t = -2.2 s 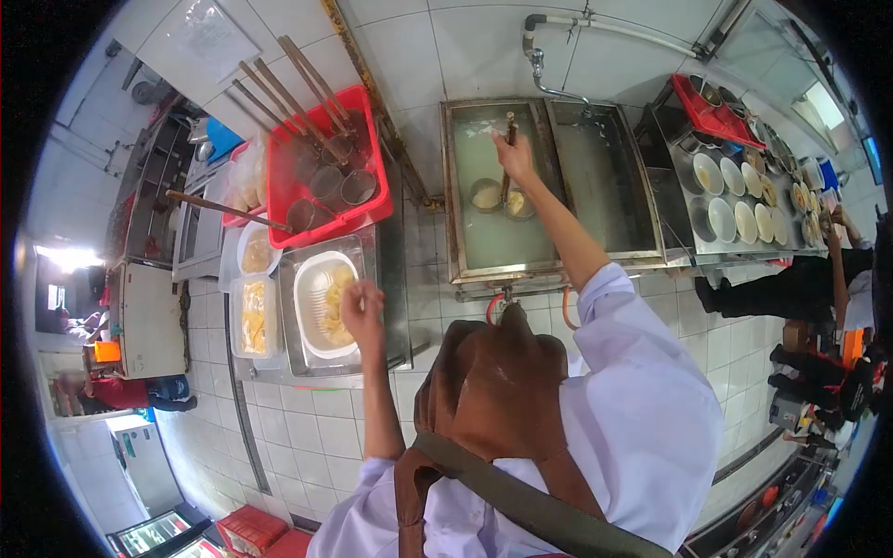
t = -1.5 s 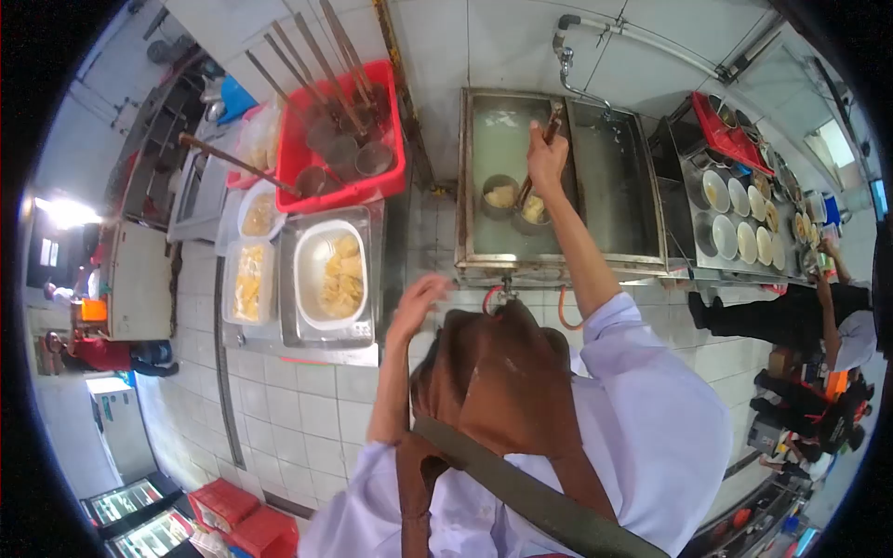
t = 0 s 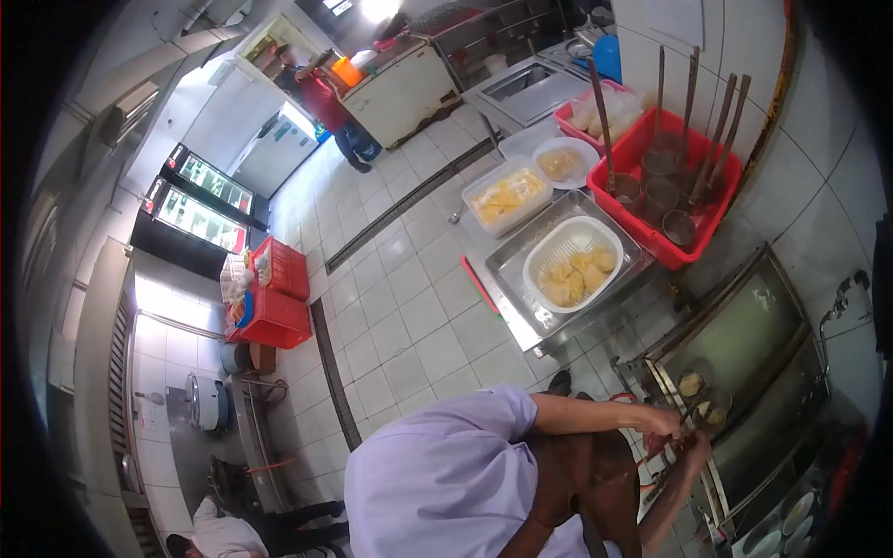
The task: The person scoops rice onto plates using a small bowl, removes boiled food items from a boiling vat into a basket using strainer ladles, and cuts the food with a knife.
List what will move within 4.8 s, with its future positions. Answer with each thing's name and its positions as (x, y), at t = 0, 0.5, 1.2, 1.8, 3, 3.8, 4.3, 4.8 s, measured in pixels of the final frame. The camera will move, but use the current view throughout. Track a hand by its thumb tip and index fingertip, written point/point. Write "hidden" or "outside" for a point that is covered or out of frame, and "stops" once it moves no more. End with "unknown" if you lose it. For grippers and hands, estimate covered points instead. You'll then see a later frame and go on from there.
long-handled metal strainer ladle: (692, 381) (684, 367) (688, 368) (710, 364) (643, 279) (549, 219) (558, 224) (548, 213)
long-handled metal strainer ladle: (713, 410) (709, 395) (711, 400) (716, 403) (692, 316) (587, 227) (596, 224) (588, 208)
left hand: (672, 438)/(667, 442) (647, 403)/(638, 406) (642, 414)/(638, 414) (649, 413)/(650, 412) (538, 390)/(549, 384) (537, 357)/(539, 355) (554, 359)/(555, 355) (546, 352)/(547, 349)
right hand: (700, 431)/(692, 429) (713, 431)/(709, 431) (713, 434)/(707, 433) (708, 434)/(705, 437) (690, 395)/(685, 401) (567, 310)/(573, 314) (579, 308)/(579, 311) (586, 298)/(587, 301)

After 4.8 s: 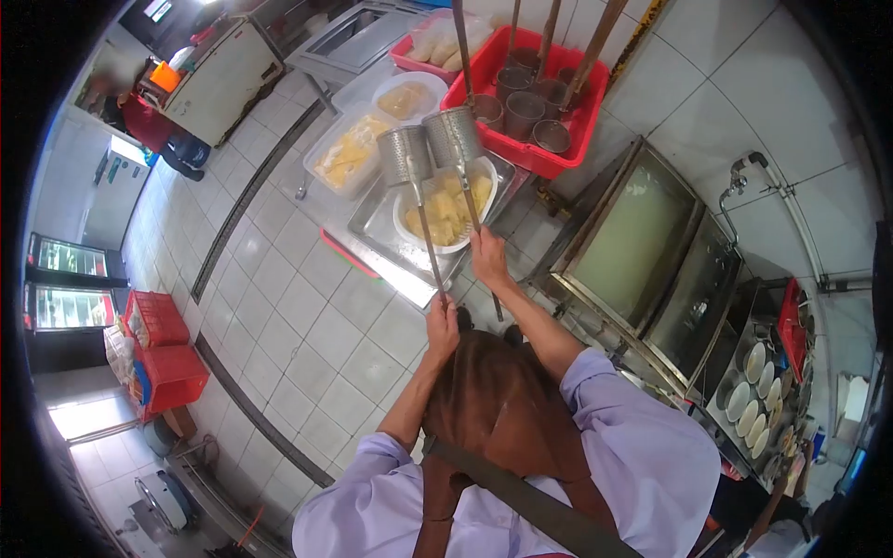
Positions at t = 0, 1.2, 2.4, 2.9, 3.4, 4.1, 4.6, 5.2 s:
long-handled metal strainer ladle: (405, 153) (508, 114) (526, 107) (534, 108) (531, 107) (529, 108) (524, 111) (515, 70)
long-handled metal strainer ladle: (452, 137) (555, 74) (542, 33) (532, 50) (546, 27) (542, 62) (542, 62) hidden
left hand: (451, 303)/(451, 300) (478, 151)/(490, 153) (508, 85)/(519, 91) (507, 93)/(521, 99) (502, 96)/(523, 101) (497, 55)/(513, 77) (483, 46)/(486, 56) (388, 211)/(391, 210)
right hand: (475, 232)/(476, 235) (547, 29)/(550, 35) outside outside outside (531, 10)/(523, 7) outside/(564, 18) outside/(585, 1)

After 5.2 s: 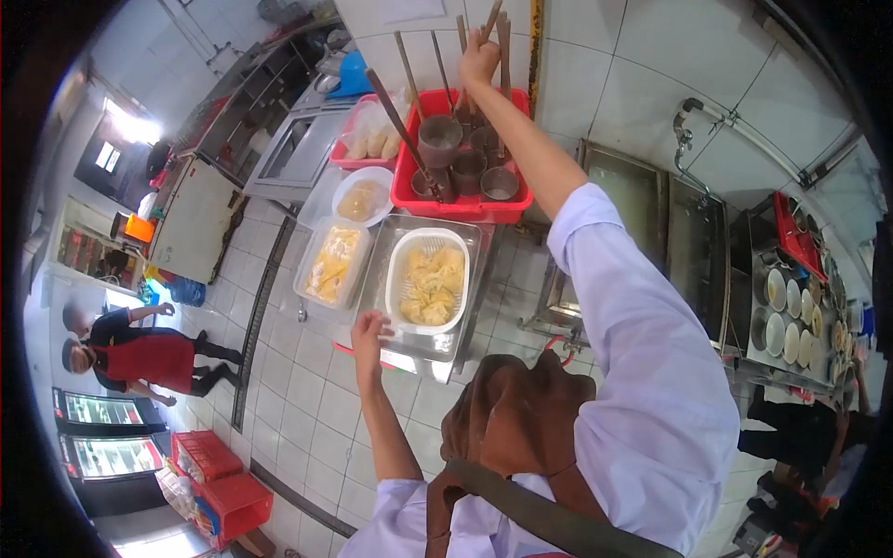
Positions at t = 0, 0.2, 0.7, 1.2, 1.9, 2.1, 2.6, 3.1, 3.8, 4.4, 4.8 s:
long-handled metal strainer ladle: (440, 139) (446, 154) (457, 157) (472, 159) (451, 180) (474, 187) (474, 187) (474, 187) hidden hidden hidden
white plastic basket: (428, 280) (428, 280) (428, 280) (428, 280) (428, 280) (428, 280) (418, 279) (406, 278) (546, 468) outside outside
left hand: (379, 316)/(381, 314) (392, 347)/(393, 345) (404, 312)/(389, 304) (408, 314)/(382, 307) (403, 315)/(383, 310) (398, 312)/(378, 301) (386, 308)/(382, 301) (404, 313)/(396, 299) (496, 441)/(498, 425) (664, 545)/(679, 539) outside
right hand: (470, 27)/(467, 50) (468, 28)/(468, 54) (479, 46)/(486, 46) (554, 72)/(544, 83) (480, 132)/(496, 128) (480, 215)/(492, 207) (462, 256)/(458, 253) (448, 245)/(451, 242) (589, 485)/(589, 481) outside outside

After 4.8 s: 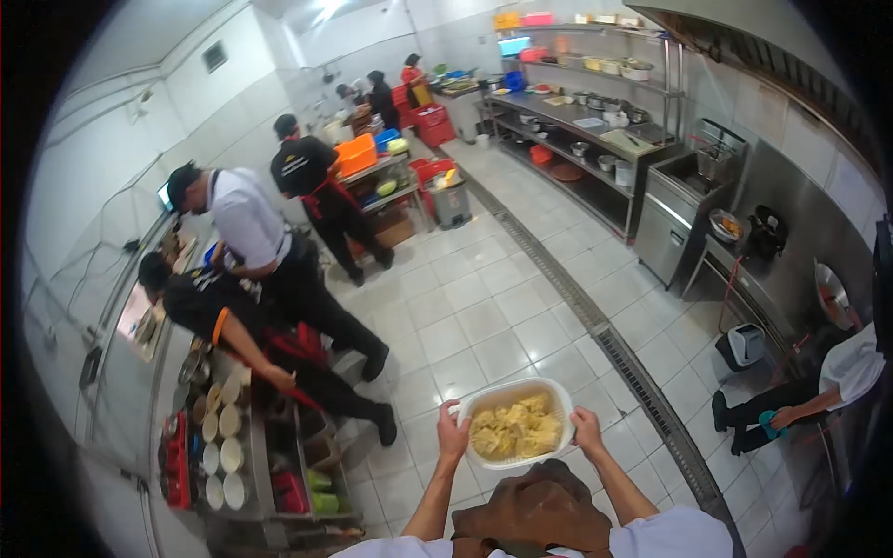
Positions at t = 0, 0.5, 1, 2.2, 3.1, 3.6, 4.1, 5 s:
white plastic basket: (515, 423) (545, 290) (524, 211) (592, 129) (587, 121) (596, 120) stops
small metal shaker: hidden hidden (607, 126) (607, 126) (607, 126) (608, 124) (611, 122) (636, 138)
left hand: (468, 417)/(456, 403) (509, 293)/(501, 281) (496, 207)/(490, 201) (574, 121)/(572, 119) (574, 116)/(571, 114) (575, 117)/(570, 116) (577, 116)/(574, 114) (612, 104)/(610, 102)
right hand: (569, 415)/(565, 423) (585, 280)/(586, 285) (553, 211)/(554, 214) (609, 127)/(610, 129) (606, 120)/(608, 118) (606, 118)/(608, 113) (609, 116)/(613, 112) (633, 132)/(640, 131)

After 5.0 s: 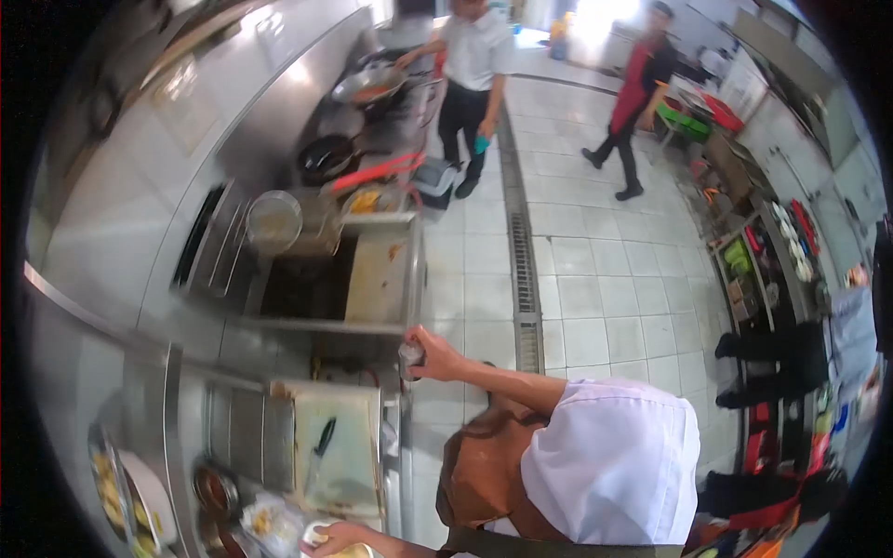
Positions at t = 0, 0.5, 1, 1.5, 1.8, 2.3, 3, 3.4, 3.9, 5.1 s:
small metal shaker: (410, 359) (521, 229) (470, 157) (435, 132) (401, 141) (396, 153) hidden hidden hidden hidden
left hand: (312, 523)/(303, 534) (475, 244)/(466, 233) (477, 214)/(467, 207) (443, 178)/(430, 181) (439, 164)/(429, 174) (482, 176)/(478, 191) (579, 294)/(576, 308) (590, 353)/(589, 355) (571, 462)/(569, 459) outside
right hand: (412, 367)/(409, 339) (520, 234)/(527, 213) (471, 159)/(474, 144) (434, 136)/(433, 125) (401, 142)/(396, 134) (406, 155)/(404, 151) (497, 249)/(488, 249) (488, 366)/(484, 361) (494, 486)/(490, 485) (97, 426)/(102, 428)

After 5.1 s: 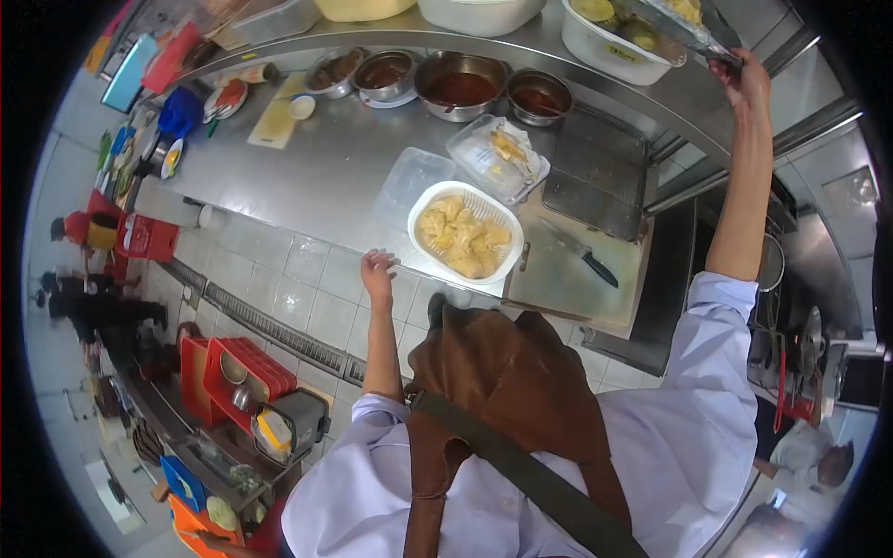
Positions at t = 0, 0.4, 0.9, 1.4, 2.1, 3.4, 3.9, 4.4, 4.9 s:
white plastic basket: (465, 233) (465, 233) hidden hidden hidden (747, 210) (742, 157) (733, 113) (754, 120)
round perforated metal tray with food: (679, 22) (638, 50) (455, 209) (467, 221) (473, 228) (796, 174) (773, 111) (755, 80) (768, 82)
left hand: (385, 259)/(377, 250) (388, 210)/(382, 198) (383, 195)/(393, 178) (407, 213)/(413, 195) (417, 196)/(420, 191) (764, 78)/(730, 59) (733, 37)/(714, 27) (703, 14)/(691, 6) (721, 17)/(705, 2)
right hand: (732, 47)/(721, 47) (734, 83)/(724, 75) (527, 234)/(533, 214) (520, 245)/(528, 230) (531, 245)/(517, 248) (781, 225)/(778, 211) (756, 142)/(756, 131) (756, 132)/(756, 127) (781, 132)/(800, 135)

